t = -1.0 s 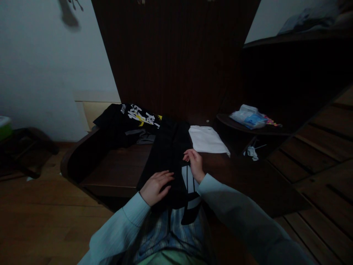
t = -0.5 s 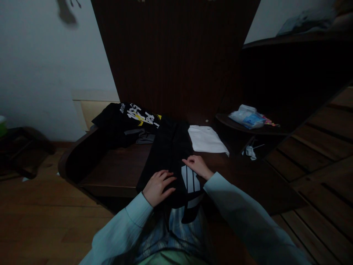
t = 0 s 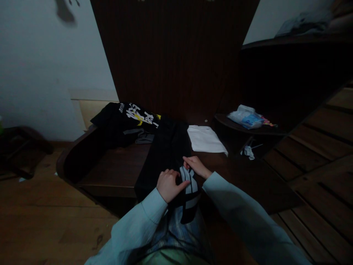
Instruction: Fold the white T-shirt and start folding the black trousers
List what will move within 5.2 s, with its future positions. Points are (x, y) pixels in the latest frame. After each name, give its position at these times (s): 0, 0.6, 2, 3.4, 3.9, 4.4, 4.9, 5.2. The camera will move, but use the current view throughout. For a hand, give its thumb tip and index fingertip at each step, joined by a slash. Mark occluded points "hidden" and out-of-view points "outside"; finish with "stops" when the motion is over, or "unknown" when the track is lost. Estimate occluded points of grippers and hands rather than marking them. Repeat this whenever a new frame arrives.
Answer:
left hand: (188, 181)/(180, 180) (188, 179)/(181, 182) (173, 175)/(176, 167) (171, 176)/(175, 168) (171, 176)/(176, 168) (171, 176)/(175, 168) (171, 176)/(176, 168) (176, 176)/(176, 165)
right hand: (182, 157)/(185, 169) (184, 154)/(189, 167) (178, 160)/(178, 154) (177, 140)/(174, 139) (174, 145)/(171, 144) (172, 146)/(169, 143) (171, 148)/(169, 141) (182, 141)/(178, 138)

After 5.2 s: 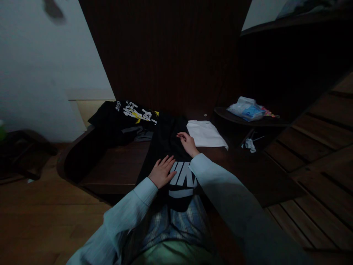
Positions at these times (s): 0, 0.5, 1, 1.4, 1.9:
black trousers with grey Nike logo: (170, 158) (176, 151) stops
left hand: (176, 172)/(176, 161) (178, 145)/(176, 139) (177, 143)/(176, 138) stops
right hand: (181, 137)/(176, 135) (188, 145)/(185, 142) (188, 188)/(181, 174) (188, 184)/(180, 179) (189, 184)/(180, 181)

